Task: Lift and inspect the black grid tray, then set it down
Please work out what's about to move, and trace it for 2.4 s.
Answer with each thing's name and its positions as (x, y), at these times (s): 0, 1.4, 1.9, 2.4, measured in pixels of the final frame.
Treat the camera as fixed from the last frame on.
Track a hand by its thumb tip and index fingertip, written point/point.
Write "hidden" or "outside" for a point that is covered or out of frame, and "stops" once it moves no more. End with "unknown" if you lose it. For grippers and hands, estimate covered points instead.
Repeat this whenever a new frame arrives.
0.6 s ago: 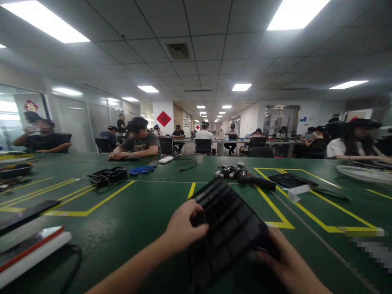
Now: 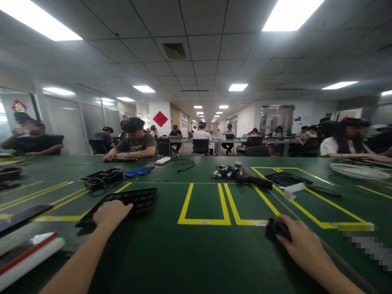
black grid tray: (121, 206) (131, 206) (144, 201) (155, 196)
small black rectangular device: (279, 229) (289, 232) (286, 232) (279, 230)
left hand: (133, 201)/(120, 208) (125, 187)/(129, 189) unknown
right hand: (282, 232)/(277, 220) (289, 229)/(289, 220) (286, 235)/(283, 225) (279, 234)/(274, 221)

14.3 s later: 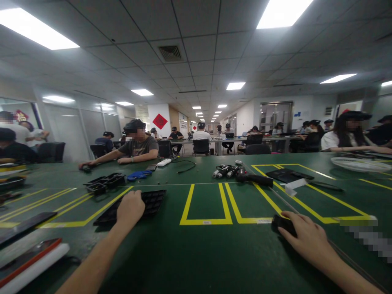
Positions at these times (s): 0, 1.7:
left hand: (140, 199)/(143, 196) (141, 206)/(131, 213)

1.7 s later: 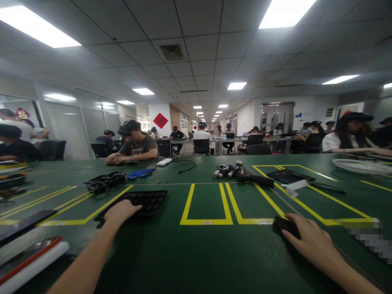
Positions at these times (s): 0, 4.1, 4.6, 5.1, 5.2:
black grid tray: (135, 205) (261, 255) (167, 187) (136, 204) (134, 204)
left hand: (142, 205)/(131, 211) (235, 274)/(231, 247) (166, 191)/(158, 196) (147, 196)/(145, 197) (162, 199)/(170, 196)

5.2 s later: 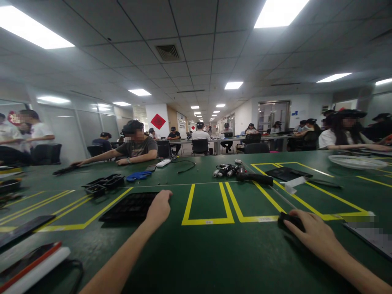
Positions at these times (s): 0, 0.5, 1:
left hand: (163, 200)/(170, 197) (180, 211)/(178, 214) unknown

